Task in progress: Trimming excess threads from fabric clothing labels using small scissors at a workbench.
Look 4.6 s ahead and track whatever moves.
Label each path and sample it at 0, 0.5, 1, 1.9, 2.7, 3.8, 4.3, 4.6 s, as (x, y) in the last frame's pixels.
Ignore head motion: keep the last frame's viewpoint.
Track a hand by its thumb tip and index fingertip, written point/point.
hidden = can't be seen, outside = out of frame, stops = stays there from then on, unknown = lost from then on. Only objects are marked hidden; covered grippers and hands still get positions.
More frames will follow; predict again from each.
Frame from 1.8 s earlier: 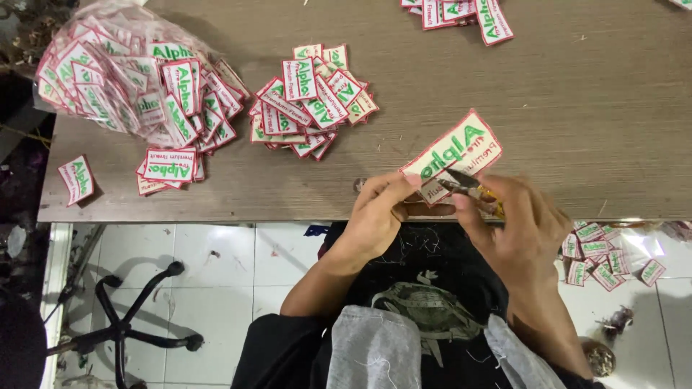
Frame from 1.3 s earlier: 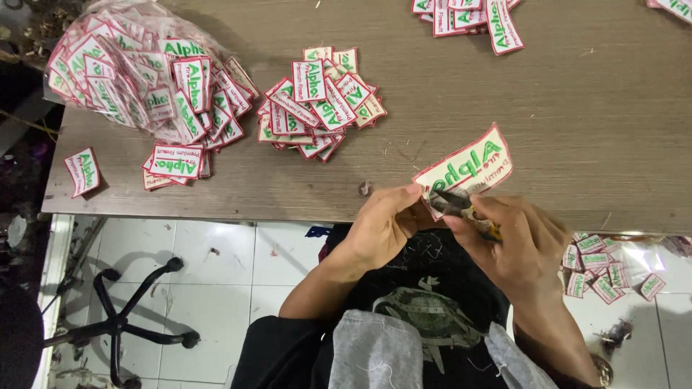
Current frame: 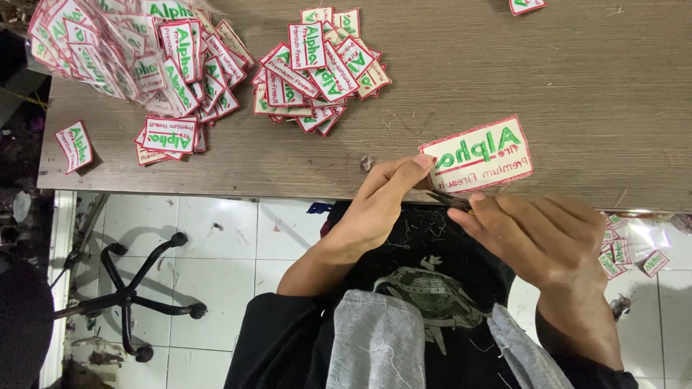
white Alpha label with red border: (477, 158) (480, 166) (495, 157) (427, 181) (459, 155) hidden outside outside
yellow-handled thread snips: (454, 202) (568, 180) (575, 159) (526, 189) (550, 156) (489, 104) (473, 96) (518, 34)
white Alpha label with red border: (306, 45) (306, 45) (306, 45) (306, 45) (306, 45) (306, 45) (319, 27) (439, 51)
left hand: (428, 157)/(456, 178) (433, 162)/(460, 179) (419, 179)/(431, 173) (445, 182)/(458, 186) (431, 179)/(438, 177) (384, 109)/(380, 81) (322, 26)/(312, 20) (432, 52)/(434, 43)
right hand: (452, 208)/(481, 210) (545, 216)/(542, 148) (530, 153)/(534, 166) (496, 174)/(484, 160) (509, 159)/(513, 175) (473, 104)/(457, 97) (448, 100)/(443, 126) (494, 32)/(477, 36)

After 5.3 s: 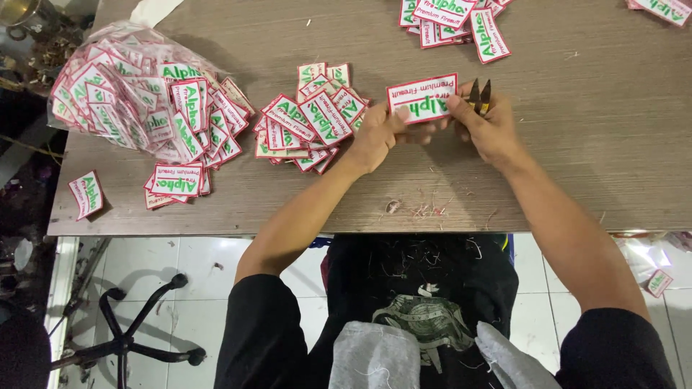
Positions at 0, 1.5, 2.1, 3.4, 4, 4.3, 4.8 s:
yellow-handled thread snips: (479, 100) (457, 112) (460, 111) (454, 119) (460, 117) (499, 93) (458, 103)
white Alpha label with red border: (424, 99) (421, 137) (427, 137) (419, 137) (421, 136) (426, 138) (410, 123)
left hand: (411, 109)/(426, 105) (417, 116)/(421, 114) (419, 117)/(428, 114) (412, 114)/(419, 125) (416, 114)/(423, 123) (418, 118)/(427, 123) (404, 120)/(406, 107)
right hand: (446, 94)/(449, 100) (440, 112)/(457, 105) (436, 116)/(449, 115) (436, 124)/(455, 115) (441, 113)/(459, 116) (477, 80)/(481, 94) (472, 113)/(469, 134)

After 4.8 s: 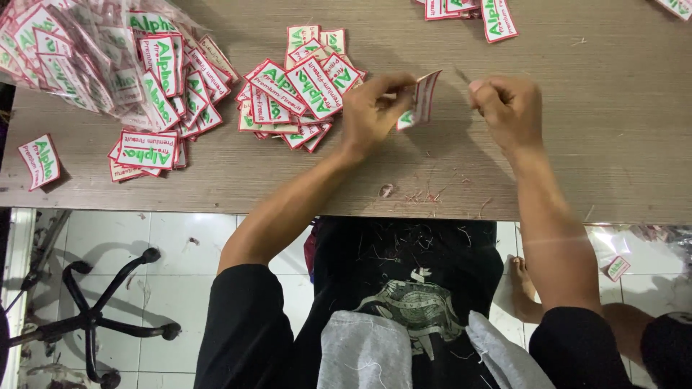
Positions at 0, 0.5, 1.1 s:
yellow-handled thread snips: (467, 82) (459, 96) (464, 99)
white Alpha label with red border: (419, 100) (422, 84) (421, 88)
right hand: (481, 94)/(476, 117) (460, 98)/(469, 119) (453, 98)/(469, 121)

